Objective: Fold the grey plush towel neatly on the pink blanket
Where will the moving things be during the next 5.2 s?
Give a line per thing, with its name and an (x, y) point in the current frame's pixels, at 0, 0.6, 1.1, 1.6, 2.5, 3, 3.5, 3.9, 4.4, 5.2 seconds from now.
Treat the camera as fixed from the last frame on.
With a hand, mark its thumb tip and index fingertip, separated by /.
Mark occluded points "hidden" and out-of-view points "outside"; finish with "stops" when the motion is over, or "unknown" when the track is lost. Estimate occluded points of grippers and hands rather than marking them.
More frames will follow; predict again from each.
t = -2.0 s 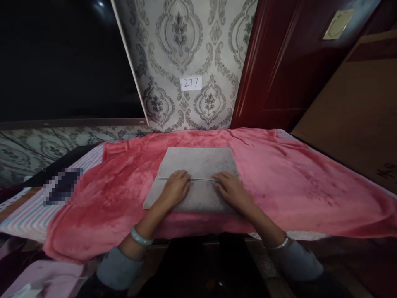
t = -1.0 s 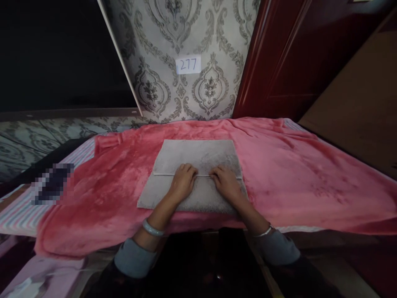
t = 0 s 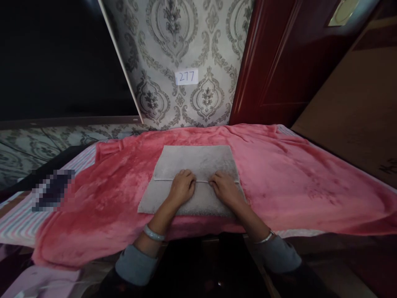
left hand: (193, 181)/(195, 184) (178, 178)/(179, 166) (174, 182)/(170, 167) (191, 194)/(190, 177) (173, 196)/(167, 182) (171, 196)/(166, 183) (170, 195)/(166, 182) (173, 191)/(172, 176) (186, 173)/(187, 167) (182, 162)/(177, 155)
right hand: (211, 181)/(208, 185) (210, 183)/(206, 170) (218, 188)/(215, 174) (213, 192)/(211, 177) (207, 199)/(206, 184) (206, 199)/(206, 184) (225, 190)/(223, 177) (224, 194)/(223, 178) (224, 170)/(220, 162) (209, 168)/(209, 158)

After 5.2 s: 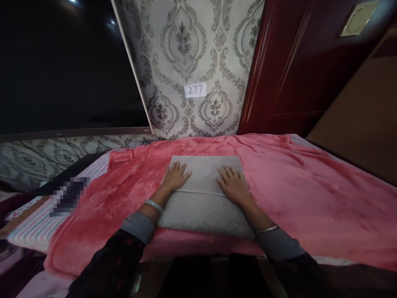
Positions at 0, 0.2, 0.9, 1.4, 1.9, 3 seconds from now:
left hand: (190, 172)/(186, 165) (184, 171)/(179, 165) (186, 170)/(180, 164) (201, 167)/(198, 160) (182, 169)/(179, 163) (179, 177)/(179, 169)
right hand: (218, 179)/(218, 169) (218, 179)/(218, 169) (217, 167)/(220, 161) (218, 167)/(220, 161) (218, 167)/(220, 161) (245, 191)/(237, 179)

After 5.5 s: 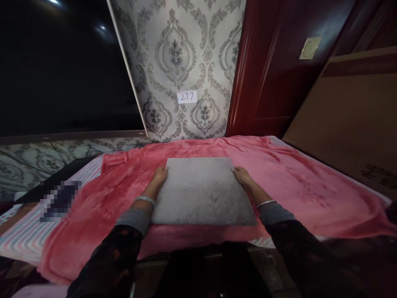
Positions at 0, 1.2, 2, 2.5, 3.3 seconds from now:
right hand: (232, 169)/(230, 170) (213, 163)/(218, 157) (214, 167)/(218, 162) stops

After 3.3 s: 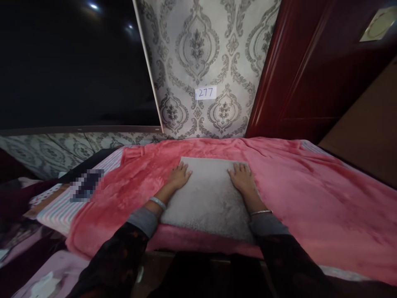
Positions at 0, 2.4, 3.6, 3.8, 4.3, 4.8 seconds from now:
grey plush towel: (210, 194) (207, 195) (235, 177) (241, 173) outside hidden
left hand: (190, 171)/(187, 166) (176, 173)/(174, 180) unknown
right hand: (230, 170)/(235, 164) (248, 181)/(248, 187) unknown

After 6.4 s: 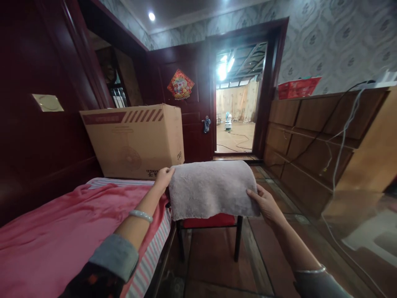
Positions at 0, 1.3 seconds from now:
grey plush towel: (213, 187) (188, 196)
left hand: (175, 168)/(174, 175) outside
right hand: (245, 190)/(244, 187) (177, 233)/(169, 221)

